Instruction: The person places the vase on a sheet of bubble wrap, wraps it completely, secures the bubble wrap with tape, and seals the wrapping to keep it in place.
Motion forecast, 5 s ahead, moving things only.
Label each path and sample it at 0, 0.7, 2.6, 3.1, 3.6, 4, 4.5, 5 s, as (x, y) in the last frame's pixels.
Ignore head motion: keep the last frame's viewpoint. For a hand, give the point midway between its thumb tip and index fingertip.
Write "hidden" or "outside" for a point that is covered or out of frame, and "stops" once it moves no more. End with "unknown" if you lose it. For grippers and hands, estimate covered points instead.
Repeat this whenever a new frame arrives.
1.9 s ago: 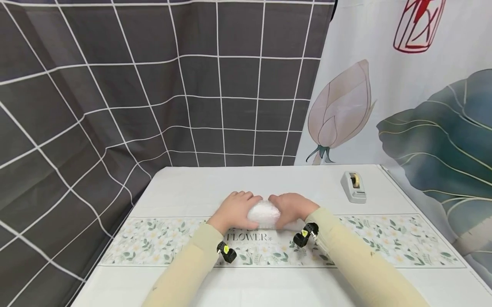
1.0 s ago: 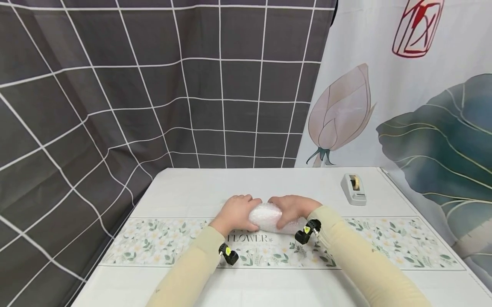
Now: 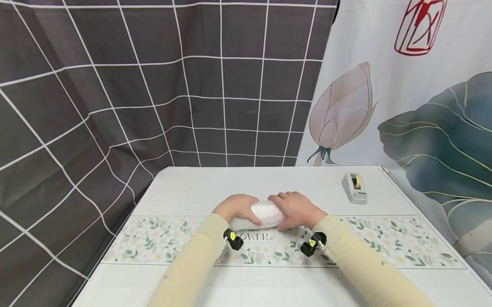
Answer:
left hand: (264, 217) (263, 213) (264, 208) stops
right hand: (278, 214) (278, 215) (366, 193) (364, 194) (363, 191) (368, 197) (369, 205) (370, 212)

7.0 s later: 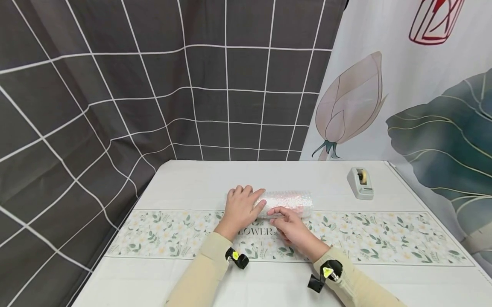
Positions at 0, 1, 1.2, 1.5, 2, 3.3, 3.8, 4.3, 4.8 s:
right hand: (272, 220) (271, 222) (271, 224) (270, 233) (269, 221) (287, 199) (287, 194) (286, 203) (286, 203)

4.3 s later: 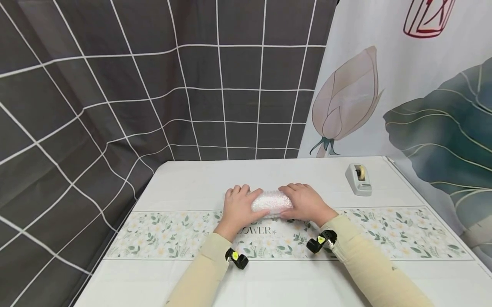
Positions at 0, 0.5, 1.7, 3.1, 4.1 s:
pink vase in bubble wrap: (269, 203) (269, 203) (267, 200) (273, 183) hidden
left hand: (269, 201) (268, 203) (263, 192) (266, 183) unknown
right hand: (283, 202) (283, 202) (284, 207) (287, 175) unknown

